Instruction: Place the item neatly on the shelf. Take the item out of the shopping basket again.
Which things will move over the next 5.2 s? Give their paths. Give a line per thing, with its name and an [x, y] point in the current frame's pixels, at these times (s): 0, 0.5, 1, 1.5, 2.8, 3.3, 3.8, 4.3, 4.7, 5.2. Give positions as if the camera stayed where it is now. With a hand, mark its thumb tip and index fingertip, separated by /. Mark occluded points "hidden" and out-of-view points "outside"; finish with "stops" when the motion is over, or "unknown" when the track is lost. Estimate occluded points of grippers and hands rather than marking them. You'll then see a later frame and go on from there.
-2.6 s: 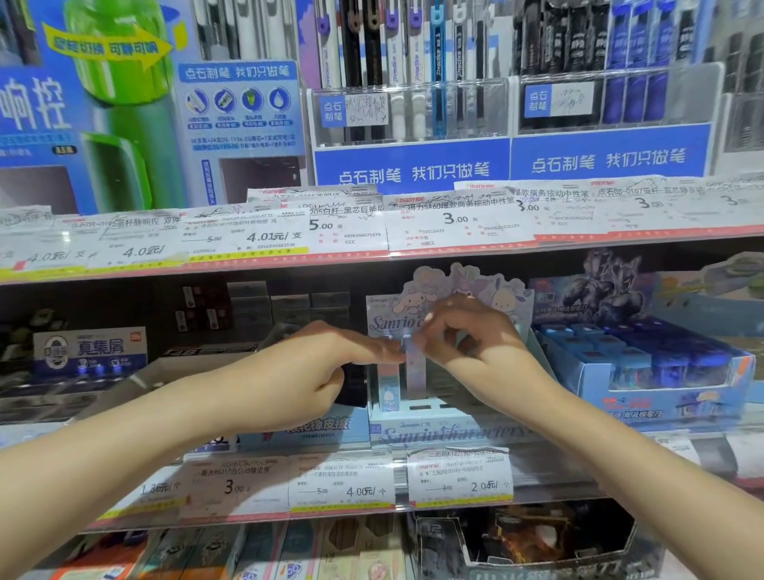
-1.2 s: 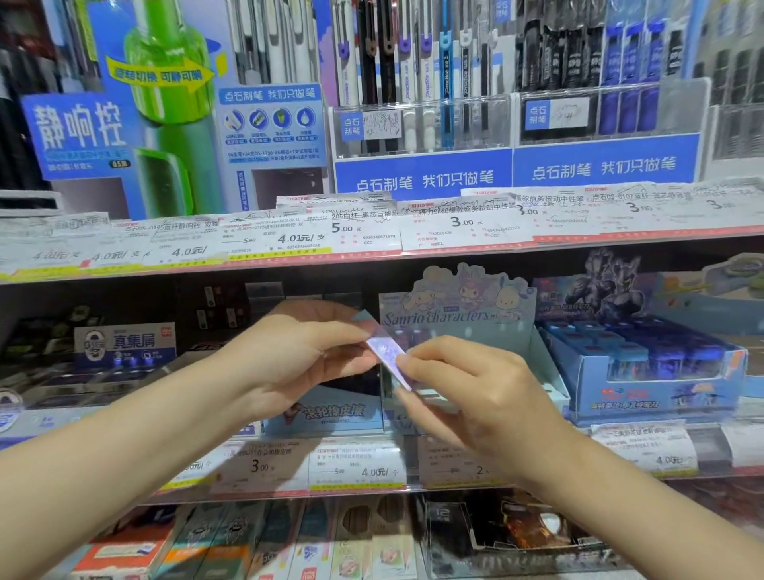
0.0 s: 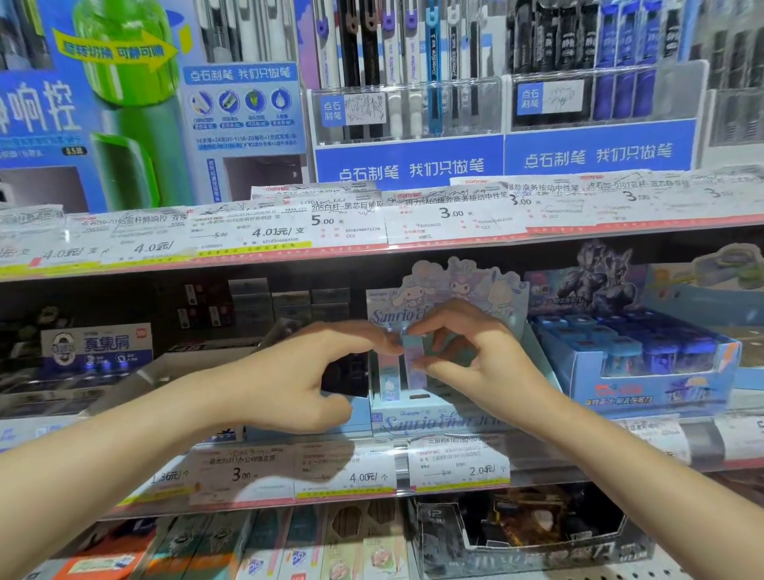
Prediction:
left hand: [349, 394]/[414, 350] [343, 388]/[411, 347] [418, 348]/[427, 330] [562, 518]/[517, 517] outside outside outside outside outside outside
right hand: [412, 358]/[405, 337] [452, 355]/[415, 346] [466, 344]/[444, 326] [613, 488]/[590, 482] outside outside outside outside outside outside

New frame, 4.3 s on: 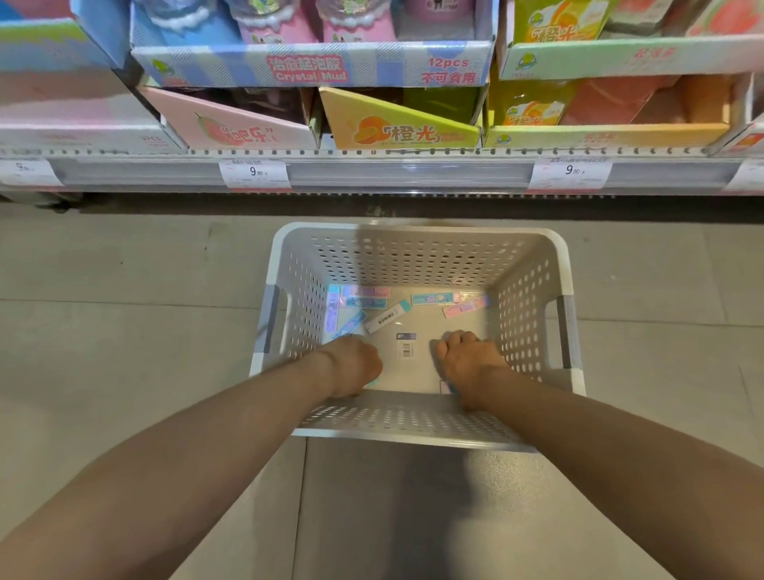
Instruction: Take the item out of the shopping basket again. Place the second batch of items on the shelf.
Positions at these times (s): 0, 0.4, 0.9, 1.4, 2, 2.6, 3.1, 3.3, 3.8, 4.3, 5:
pink eraser: [463, 307] [463, 307] hidden hidden [444, 309] hidden hidden hidden hidden hidden hidden
blue eraser with pink tip: [433, 298] [433, 298] [427, 298] [426, 327] [442, 241] hidden hidden hidden hidden hidden hidden
left hand: [359, 367]/[360, 365] [358, 368]/[360, 362] [385, 323]/[399, 292] [387, 343]/[388, 330] [383, 272]/[394, 260] unknown
right hand: [461, 384]/[443, 340] [454, 360]/[441, 337] [457, 303]/[448, 283] [436, 328]/[440, 322] [435, 278]/[438, 287] unknown

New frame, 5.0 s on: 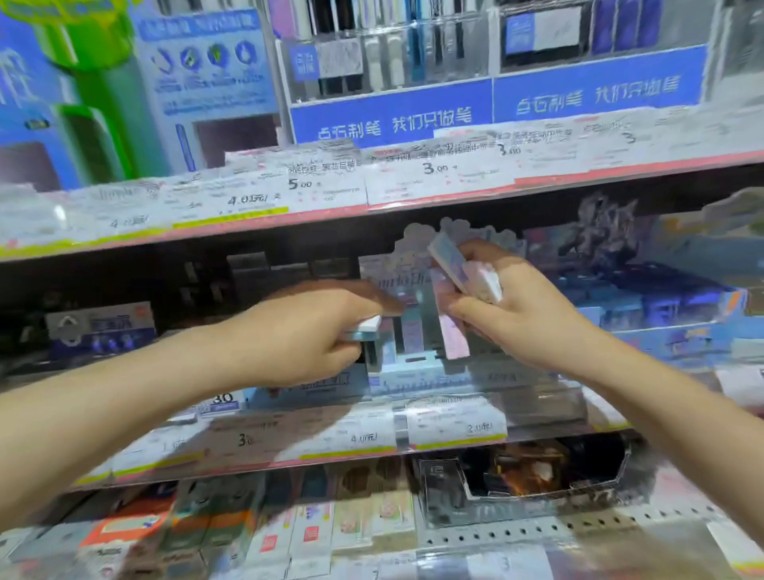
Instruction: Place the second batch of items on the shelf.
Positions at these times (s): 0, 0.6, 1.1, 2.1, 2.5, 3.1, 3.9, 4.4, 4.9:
pink eraser: [452, 325] [411, 339] [414, 339] hidden hidden [414, 335] stops
blue eraser with pink tip: [448, 258] [405, 305] [412, 306] [436, 328] [454, 315] [458, 289] [432, 298] [433, 313] [433, 311]
blue eraser with pink tip: [481, 281] [442, 314] [453, 310] [499, 312] [518, 287] [489, 256] [456, 270] [454, 291] [466, 282]
purple eraser with teal tip: [364, 325] [353, 327] [352, 325] [373, 291] [385, 314] [370, 332] [368, 328] [368, 325] [377, 314]
purple eraser with teal tip: [362, 332] [351, 335] [350, 333] [382, 302] [393, 323] [368, 342] [366, 337] [366, 334] [376, 323]
pastel eraser with teal tip: [362, 338] [351, 341] [350, 339] [390, 308] [400, 330] [369, 349] [366, 344] [366, 341] [376, 330]
left hand: [358, 336]/[366, 342] [352, 340]/[373, 355] [351, 338]/[373, 368] [442, 333]/[416, 348] [449, 349]/[428, 366] [366, 343]/[425, 302] [371, 338]/[428, 305] [384, 329]/[424, 298] [379, 329]/[425, 302]
right hand: [438, 291]/[445, 285] [408, 324]/[422, 320] [424, 319]/[436, 326] [442, 345]/[436, 316] [456, 303]/[468, 282] [452, 272]/[448, 247] [424, 283]/[420, 271] [432, 289]/[420, 288] [432, 297]/[423, 291]

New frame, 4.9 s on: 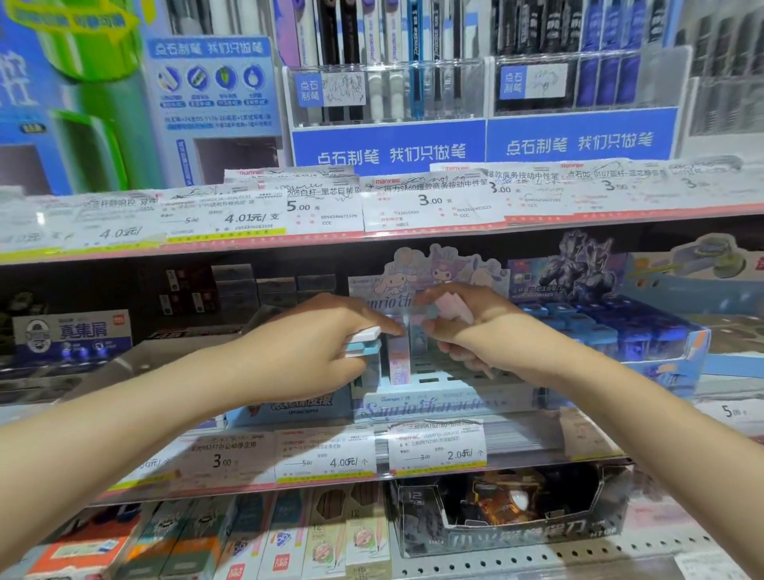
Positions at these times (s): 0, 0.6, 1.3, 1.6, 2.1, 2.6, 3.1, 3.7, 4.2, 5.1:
blue eraser with pink tip: [452, 309] [440, 335] [423, 354] [435, 376] [453, 294] [424, 325] [421, 345] hidden hidden hidden
blue eraser with pink tip: hidden hidden [495, 357] [478, 335] [487, 276] [452, 309] [450, 322] [456, 339] [416, 295] [428, 333]
blue eraser with pink tip: hidden hidden hidden hidden hidden hidden hidden [482, 340] [476, 289] [472, 309]
purple eraser with teal tip: [364, 336] [382, 293] [339, 284] [357, 303] [358, 350] [357, 347] [358, 345] [369, 305] [359, 303] [364, 343]
purple eraser with teal tip: [363, 346] [387, 303] [343, 295] [362, 312] [355, 358] [353, 355] [354, 353] [373, 315] [367, 309] [362, 351]
pastel eraser with teal tip: [363, 353] [393, 309] [349, 302] [368, 318] [354, 365] [353, 362] [354, 361] [378, 322] [375, 314] [360, 358]
left hand: [366, 352]/[412, 326] [441, 336]/[436, 327] [409, 341]/[395, 329] [415, 351]/[415, 345] [352, 353]/[430, 332] [357, 354]/[420, 332] [364, 358]/[395, 344] [412, 324]/[384, 340] [422, 330]/[412, 347] [350, 349]/[425, 314]
right hand: [419, 322]/[411, 316] [395, 367]/[422, 379] [444, 345]/[431, 384] [424, 370]/[402, 368] [446, 278]/[443, 257] [415, 316]/[415, 295] [425, 323]/[410, 322] [442, 270]/[434, 289] [435, 276]/[409, 273] [429, 314]/[427, 300]

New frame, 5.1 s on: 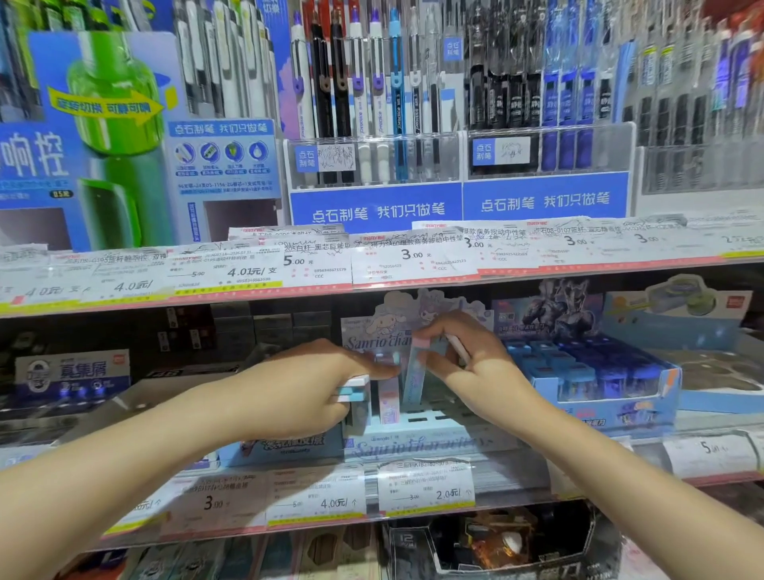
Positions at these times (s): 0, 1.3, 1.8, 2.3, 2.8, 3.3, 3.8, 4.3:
blue eraser with pink tip: [457, 348] [411, 386] [424, 346] [424, 375] [417, 374] [414, 388] stops
purple eraser with teal tip: [355, 381] [358, 344] [339, 337] [349, 384] [347, 383] [348, 382] [342, 356] [381, 375]
purple eraser with teal tip: [352, 390] [367, 348] [345, 344] [348, 393] [346, 392] [346, 391] [347, 365] [334, 380]
pastel eraser with teal tip: [351, 397] [374, 351] [352, 348] [346, 400] [345, 399] [346, 397] [354, 368] [312, 436]
left hand: [341, 388]/[413, 354] [411, 378]/[386, 389] [390, 350]/[390, 358] [342, 398]/[414, 360] [353, 384]/[403, 350] [348, 396]/[419, 363] [376, 394]/[357, 403] [376, 363]/[395, 409]
right hand: [417, 353]/[414, 340] [415, 410]/[374, 332] [425, 341]/[436, 311] [417, 372]/[421, 345] [410, 370]/[404, 339] [448, 380]/[400, 378] [335, 382]/[353, 352] [394, 343]/[397, 338]

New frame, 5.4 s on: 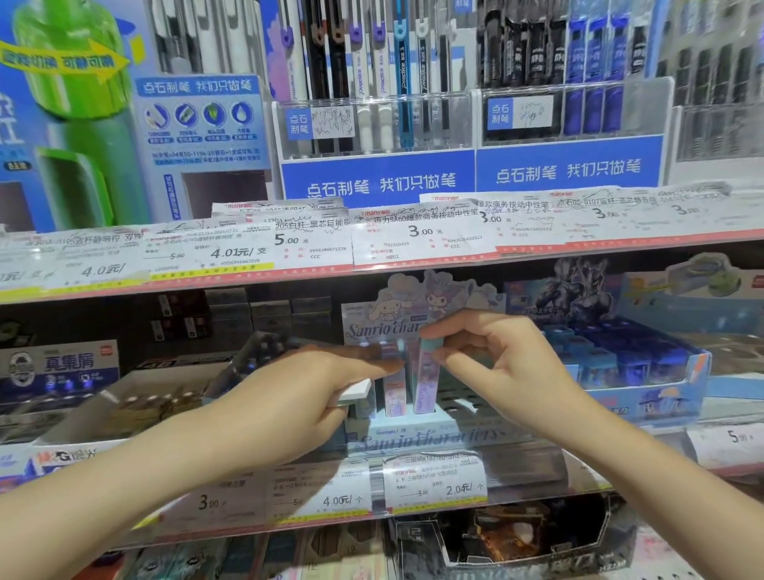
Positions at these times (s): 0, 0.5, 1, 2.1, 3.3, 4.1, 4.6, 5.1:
purple eraser with teal tip: [355, 390] [356, 381] [354, 379] [394, 352] [455, 324] [439, 344] [442, 344] [435, 352]
pastel eraser with teal tip: [352, 399] [355, 389] [351, 388] [356, 386] [372, 391] [366, 401] stops
left hand: [341, 387]/[417, 346] [344, 373]/[413, 355] [346, 375]/[414, 363] [365, 426]/[393, 420] [409, 391]/[386, 419] [406, 408]/[371, 429] [410, 400]/[365, 418] [415, 403]/[369, 418]
right hand: [436, 351]/[417, 341] [434, 352]/[413, 339] [445, 372]/[402, 365] [433, 325]/[430, 338] [456, 321]/[430, 284] [444, 338]/[429, 312] [453, 337]/[435, 313] [430, 342]/[419, 347]

